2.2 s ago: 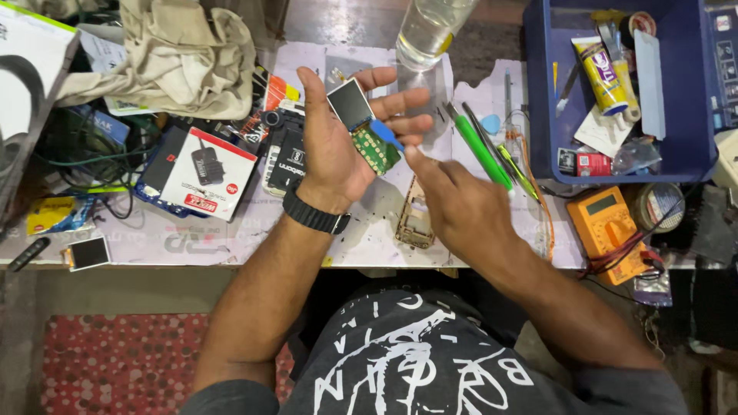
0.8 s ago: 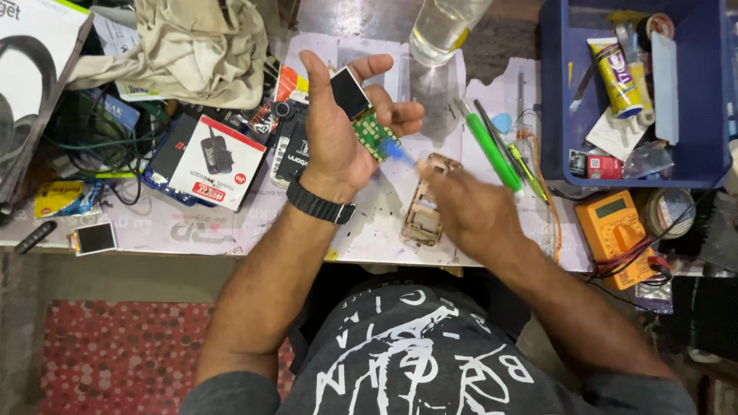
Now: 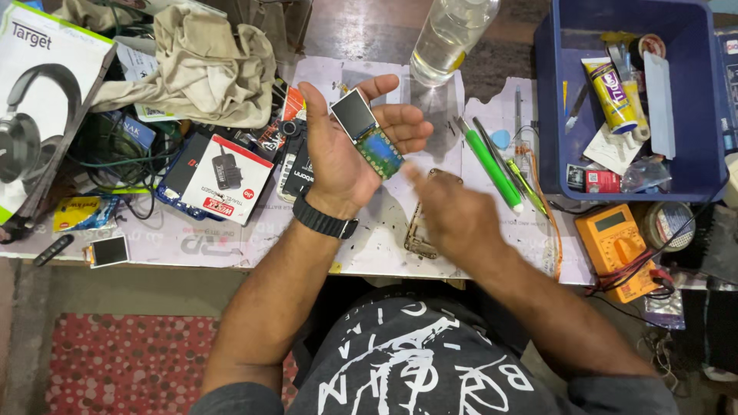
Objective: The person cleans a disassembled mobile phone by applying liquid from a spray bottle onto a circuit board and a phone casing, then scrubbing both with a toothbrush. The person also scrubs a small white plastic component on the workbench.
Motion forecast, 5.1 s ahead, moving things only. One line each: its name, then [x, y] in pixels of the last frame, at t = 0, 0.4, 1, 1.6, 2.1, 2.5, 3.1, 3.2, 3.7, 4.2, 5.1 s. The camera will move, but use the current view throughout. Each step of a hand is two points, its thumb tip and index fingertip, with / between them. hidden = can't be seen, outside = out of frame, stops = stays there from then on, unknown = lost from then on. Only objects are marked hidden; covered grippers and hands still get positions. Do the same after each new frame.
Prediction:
blue toothbrush: [390, 157] [383, 164] [386, 181] [478, 177] [507, 209] stops
green circuit board with screen: [368, 135] [370, 134] [364, 135] [391, 151] [390, 144] [395, 134] [394, 146] [395, 147] [394, 148] [395, 138] [392, 143]
left hand: [297, 90]/[393, 82] [299, 89]/[392, 82] [293, 88]/[383, 80] [333, 90]/[426, 105] [324, 85]/[419, 91] [352, 79]/[415, 103] [386, 145]/[389, 135] [387, 146]/[394, 134] [381, 144]/[379, 129] [347, 225]/[349, 209] [346, 223]/[349, 207]
right hand: [420, 198]/[407, 165] [419, 203]/[404, 171] [427, 212]/[411, 181] [477, 199]/[485, 180] [394, 179]/[413, 143] [399, 149]/[410, 119] [400, 157]/[401, 136] [400, 158]/[397, 143] [403, 139]/[400, 144] [399, 134]/[402, 117] [404, 136]/[413, 115]

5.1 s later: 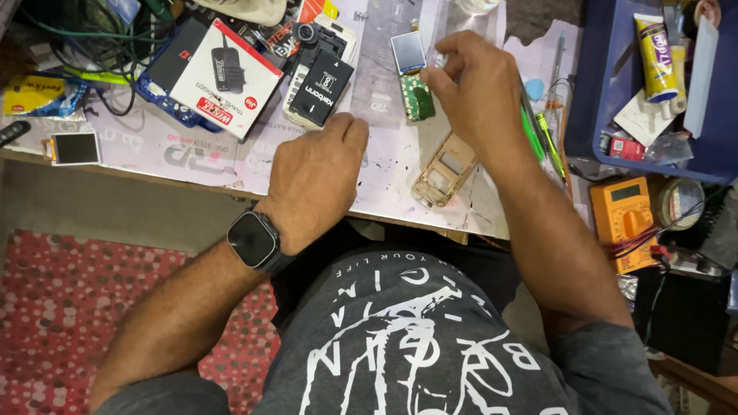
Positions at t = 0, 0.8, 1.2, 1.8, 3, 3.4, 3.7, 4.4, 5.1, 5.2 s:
small white dotted keypad membrane: hidden [348, 153] [389, 164] [373, 165] [389, 161] stops
clear spray bottle: [475, 5] [475, 5] [475, 5] [475, 5] outside [490, 188] [481, 208] [445, 221] stops
left hand: [347, 160]/[354, 142] [338, 161]/[336, 127] [345, 155]/[344, 131] [357, 168]/[348, 136] [353, 181]/[349, 169] [441, 268]/[449, 177] [427, 272]/[457, 222] [350, 171]/[350, 167] stops
right hand: [425, 71]/[439, 48] [361, 150]/[358, 139] [403, 156]/[393, 155] [385, 164]/[380, 131] outside [544, 208]/[518, 102] [511, 219]/[500, 73] [421, 235]/[428, 158] stops

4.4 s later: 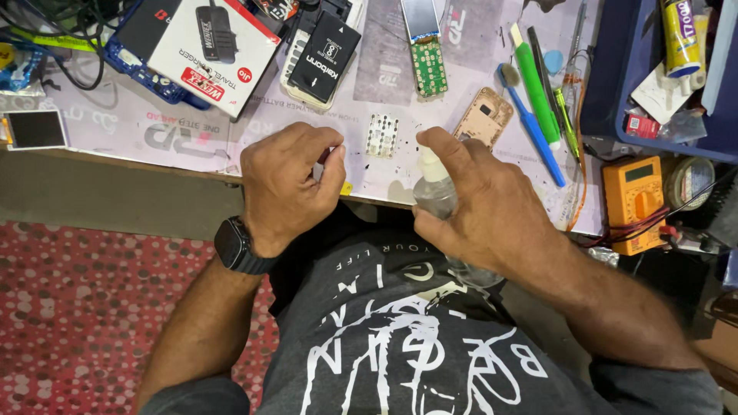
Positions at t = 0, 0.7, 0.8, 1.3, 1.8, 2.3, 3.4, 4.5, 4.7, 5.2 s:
blue toothbrush: [532, 127] [532, 127] [532, 127] [532, 127] [532, 127] [545, 119] [451, 150] [416, 5] [449, 1] [447, 94]
green circuit board with screen: [426, 41] [426, 41] [426, 41] [426, 41] [426, 41] [426, 41] [426, 41] [420, 47] [442, 46] [460, 51]
small white dotted keypad membrane: [382, 135] [382, 135] [382, 135] [382, 135] [382, 135] hidden [398, 144] [402, 122] [409, 105] [401, 95]
clear spray bottle: [444, 202] [442, 198] [442, 198] [610, 23] outside stops
gold phone casing: [479, 127] [479, 127] [479, 127] [479, 127] [479, 127] [479, 127] [479, 127] [479, 127] [534, 45] [513, 75]
left hand: [338, 146]/[337, 141] [337, 146]/[334, 140] [336, 146]/[333, 141] [335, 147]/[333, 139] [330, 152]/[333, 137] [367, 159]/[387, 152] [364, 176]/[365, 156] [386, 155]/[378, 141] [390, 156]/[383, 121] [389, 151]/[383, 113]
right hand: [417, 217]/[426, 131] [419, 214]/[430, 126] [420, 214]/[431, 128] [555, 43]/outside [544, 18]/[566, 3] [530, 138]/[544, 131] [464, 196]/[460, 153] [407, 88]/[438, 25] [437, 74]/[462, 13] [453, 147]/[453, 106]

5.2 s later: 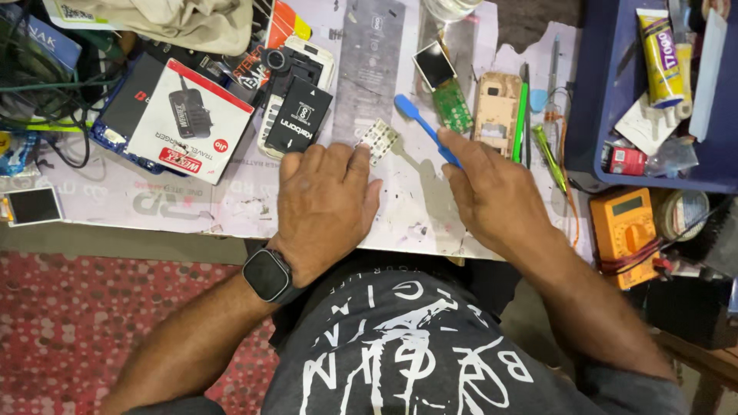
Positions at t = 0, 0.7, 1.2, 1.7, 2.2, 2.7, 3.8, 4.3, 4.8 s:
blue toothbrush: [429, 130] [389, 139] [393, 120] [380, 145] [407, 124] [403, 142] [408, 132] [397, 147] [402, 143]
right hand: [442, 176]/[439, 137] [442, 183]/[422, 153] [433, 185]/[418, 151] [431, 189]/[408, 154] [437, 183]/[422, 146] [441, 181]/[426, 147] [431, 180]/[418, 142] stops

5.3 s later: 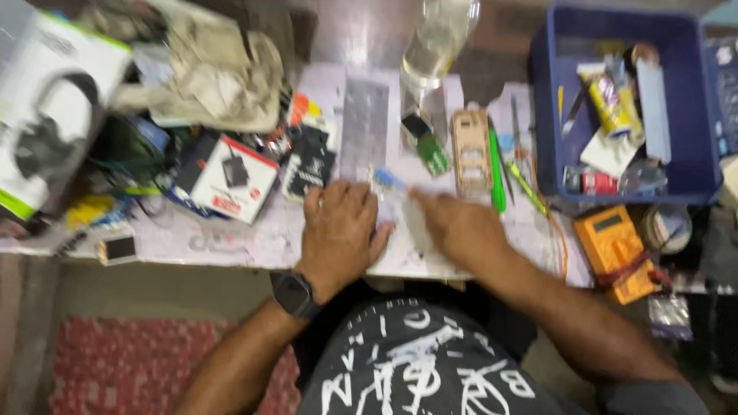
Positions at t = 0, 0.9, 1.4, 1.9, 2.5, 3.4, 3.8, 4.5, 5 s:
blue toothbrush: [394, 183] [394, 179] [402, 171] [386, 176] [388, 178] [409, 193] [388, 182] [392, 180] [404, 176]
right hand: [431, 219]/[414, 188] [427, 212]/[413, 186] [427, 212]/[415, 186] [422, 208]/[409, 182] [420, 216]/[406, 187] [441, 226]/[426, 200] [425, 216]/[410, 191] [433, 214]/[416, 186] [436, 220]/[418, 194]

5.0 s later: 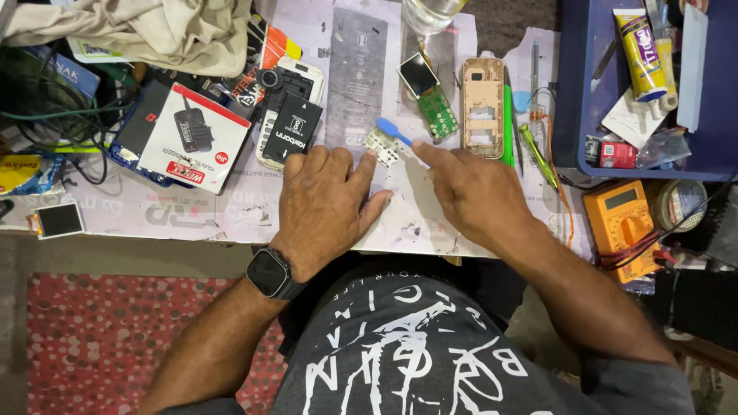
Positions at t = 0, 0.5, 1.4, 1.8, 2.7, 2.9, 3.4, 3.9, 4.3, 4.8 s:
blue toothbrush: [398, 135] [389, 152] [394, 143] [401, 146] [391, 142] [388, 146] [399, 134] [387, 154] [396, 140] [382, 152]
left hand: [387, 197]/[373, 155] [389, 198]/[373, 154] [386, 199]/[372, 159] [384, 198]/[372, 156] [376, 188]/[366, 161] [373, 187]/[364, 154] [379, 194]/[367, 163] stops

